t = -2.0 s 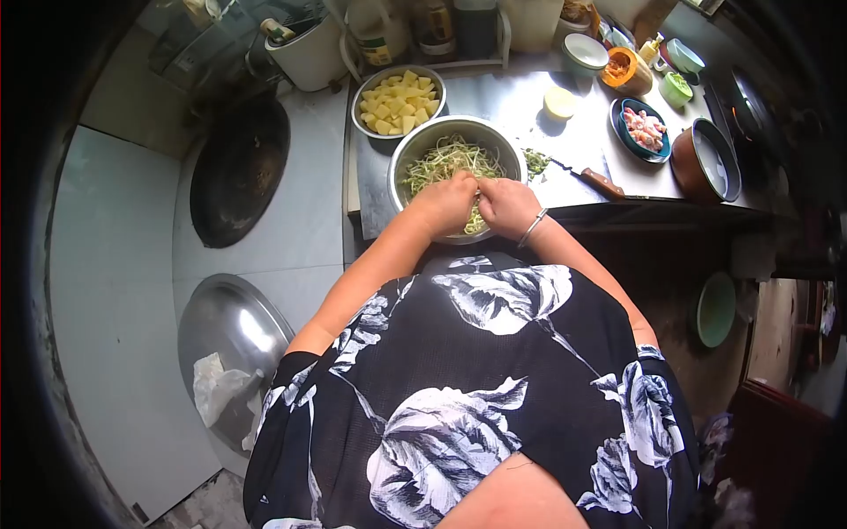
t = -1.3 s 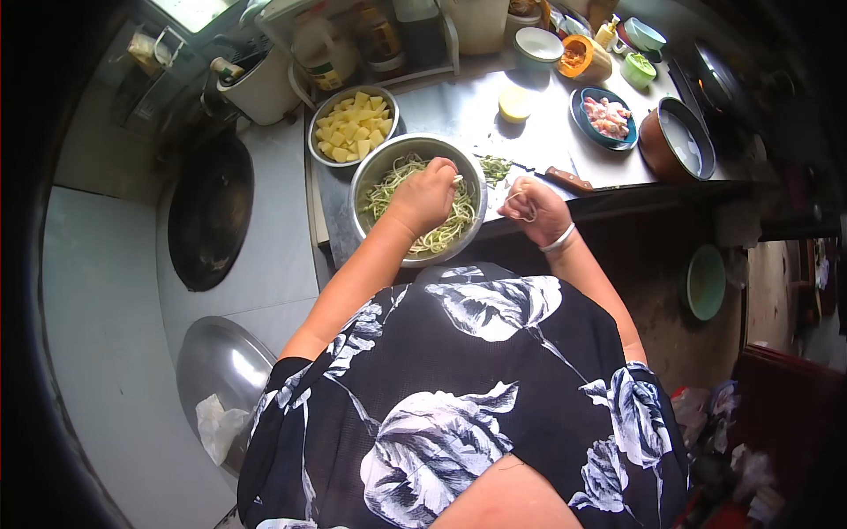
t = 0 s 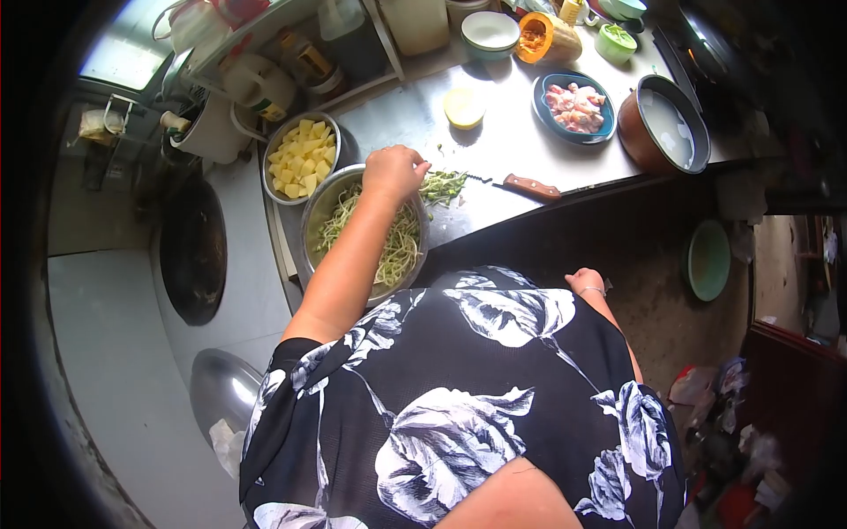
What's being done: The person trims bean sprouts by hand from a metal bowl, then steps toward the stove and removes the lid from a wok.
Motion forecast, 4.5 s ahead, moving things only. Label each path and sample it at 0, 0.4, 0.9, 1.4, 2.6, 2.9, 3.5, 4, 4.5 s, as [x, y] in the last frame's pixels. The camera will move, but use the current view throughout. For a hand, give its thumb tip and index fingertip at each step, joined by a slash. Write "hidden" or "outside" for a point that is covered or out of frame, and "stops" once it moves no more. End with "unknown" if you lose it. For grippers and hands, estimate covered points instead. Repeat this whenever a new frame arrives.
small bunch of bean sprouts: hidden hidden hidden hidden [347, 247] [349, 253] [355, 241] [339, 242] [326, 251]
left hand: [422, 170]/[416, 167] [362, 215]/[359, 215] [362, 249]/[361, 244] [348, 261]/[347, 253] [341, 255]/[341, 260] [345, 261]/[344, 267] [342, 250]/[346, 249] [336, 251]/[340, 253] [322, 258]/[324, 259]
right hand: [568, 279]/[572, 277] [547, 257]/[553, 259] [392, 243]/[397, 231] [411, 253]/[413, 243] [402, 258]/[402, 246] [406, 263]/[403, 251] [365, 250]/[369, 239] [380, 244]/[376, 238] [365, 258]/[365, 251]

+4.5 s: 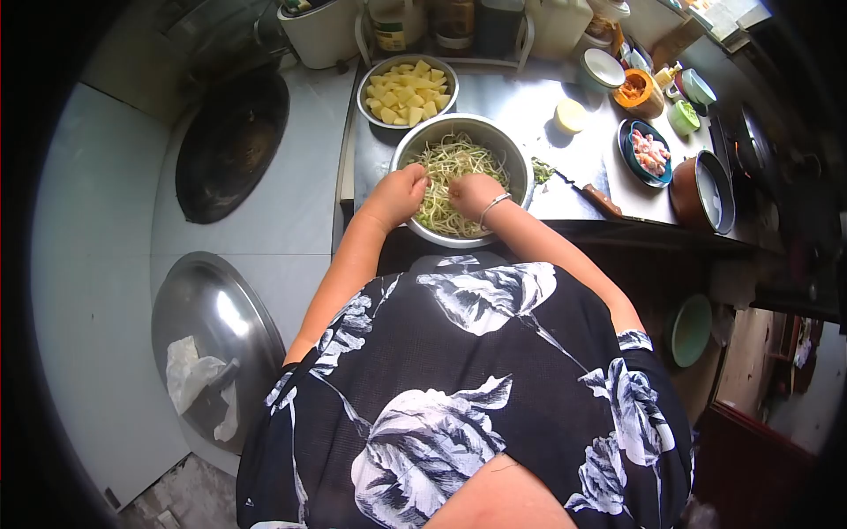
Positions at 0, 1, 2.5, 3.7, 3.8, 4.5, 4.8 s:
small bunch of bean sprouts: [429, 176] [473, 157] [468, 165] [486, 169] [487, 169] [492, 177] [494, 176]
left hand: [422, 181]/[422, 184] [464, 171]/[462, 165] [465, 173]/[461, 176] [476, 175]/[478, 166] [476, 174]/[477, 165] [482, 182]/[483, 173] [489, 182]/[485, 175]
right hand: [454, 201]/[454, 196] [486, 165]/[486, 162] [490, 185]/[493, 175] [493, 175]/[497, 171] [493, 175]/[497, 171] [494, 179]/[499, 173] [496, 185]/[498, 172]

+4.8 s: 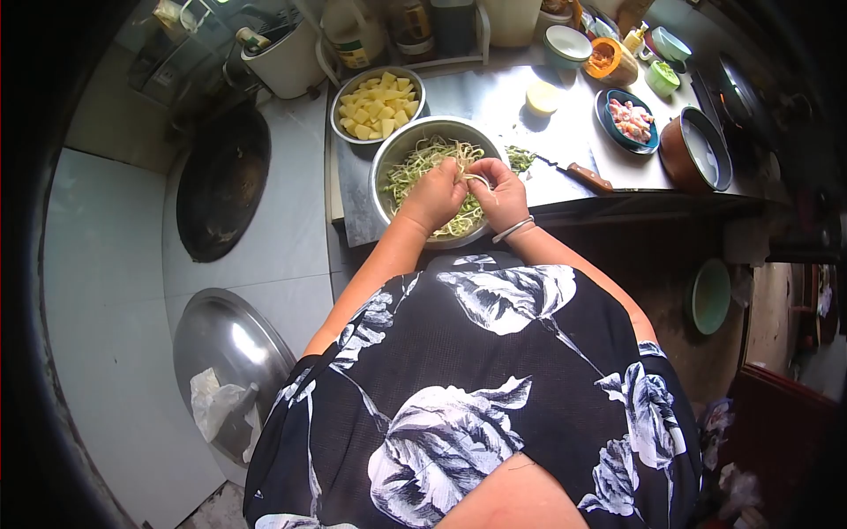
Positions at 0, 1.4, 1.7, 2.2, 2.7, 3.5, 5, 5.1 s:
small bunch of bean sprouts: [466, 172] [468, 179] [467, 180] [468, 176] [474, 193] [525, 177] hidden hidden
left hand: [462, 179]/[457, 172] [460, 183]/[462, 179] [459, 186]/[462, 183] [454, 183]/[447, 183] [469, 205]/[464, 205] [515, 182]/[511, 181] [463, 127]/[451, 132] [443, 147]/[434, 150]
right hand: [468, 180]/[468, 167] [472, 179]/[473, 175] [468, 181]/[467, 176] [472, 189]/[471, 178] [484, 203]/[479, 188] [532, 179]/[529, 179] [533, 217]/[539, 223] [535, 206]/[537, 209]

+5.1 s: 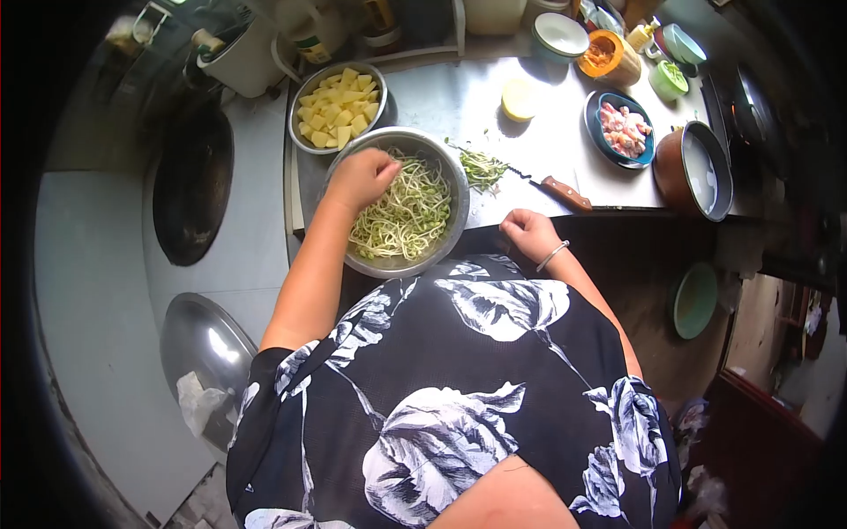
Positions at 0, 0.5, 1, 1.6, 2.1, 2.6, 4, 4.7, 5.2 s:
small bunch of bean sprouts: hidden [401, 185] [382, 180] [386, 178] [387, 178] [416, 167] [408, 199] [429, 205] [458, 199]
left hand: [395, 167]/[387, 169] [386, 234]/[384, 223] [374, 230]/[362, 198] [371, 183]/[372, 175] [375, 186]/[371, 197] [366, 176]/[365, 192] [397, 196]/[393, 206] [415, 200]/[417, 205] [417, 200]/[410, 194]
right hand: [500, 229]/[504, 231] [405, 190]/[397, 182] [394, 188]/[389, 181] [405, 184]/[405, 176] [383, 198]/[388, 179] [419, 169]/[414, 177] [401, 196]/[393, 201] [419, 203]/[413, 206] [453, 195]/[448, 197]

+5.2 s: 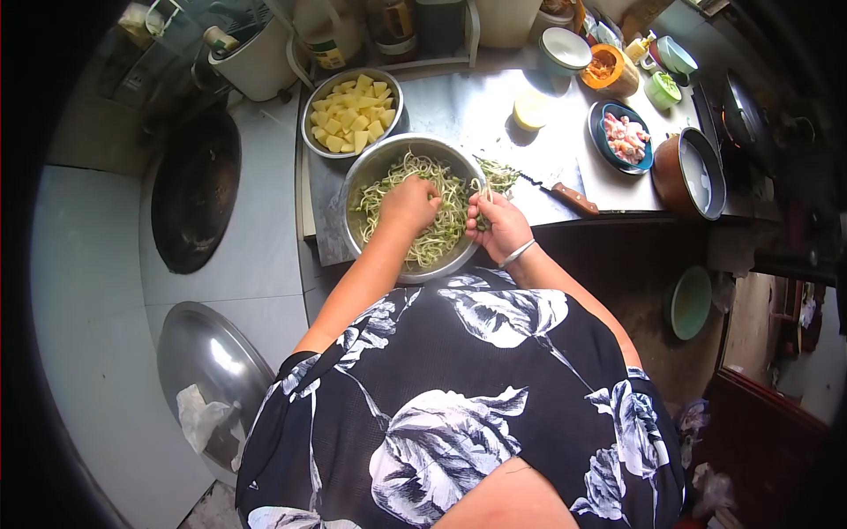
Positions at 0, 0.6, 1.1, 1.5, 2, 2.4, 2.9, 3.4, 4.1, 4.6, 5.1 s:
small bunch of bean sprouts: [482, 202] [450, 181] [447, 188] [421, 189] [436, 186] [422, 199] [437, 203] [447, 195] stops
left hand: [437, 204]/[430, 199] [400, 212]/[402, 200] [398, 201]/[396, 196] [394, 192]/[393, 191] [393, 194]/[390, 196] [396, 195]/[397, 195] [380, 202]/[379, 196] [404, 201]/[404, 187] [398, 195]/[396, 192] [389, 188]/[386, 182] [435, 215]/[428, 206]
right hand: [477, 198]/[472, 200] [438, 187]/[439, 192] [436, 191]/[436, 194] [408, 198]/[405, 197] [423, 190]/[417, 197] [410, 211]/[407, 205] [424, 199]/[420, 206] [433, 192]/[433, 194] [442, 185]/[439, 187] [443, 184]/[441, 187] [438, 192]/[439, 192]

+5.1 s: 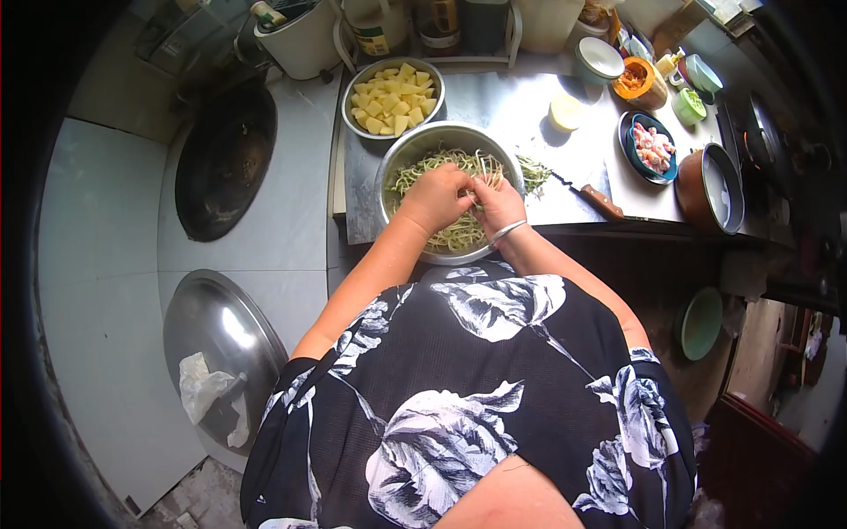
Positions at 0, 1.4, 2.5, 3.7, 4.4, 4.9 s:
small bunch of bean sprouts: [486, 183] [491, 192] [486, 198] [508, 189] [526, 204] [508, 188]
left hand: [471, 199]/[465, 190] [412, 156]/[413, 151] [461, 169]/[464, 159] [442, 188]/[444, 181] [476, 179]/[473, 167] [444, 138]/[442, 135]
right hand: [475, 178]/[476, 179] [482, 187]/[478, 187] [482, 191]/[473, 190] [498, 183]/[492, 189] [517, 201]/[512, 207] [498, 183]/[494, 190]

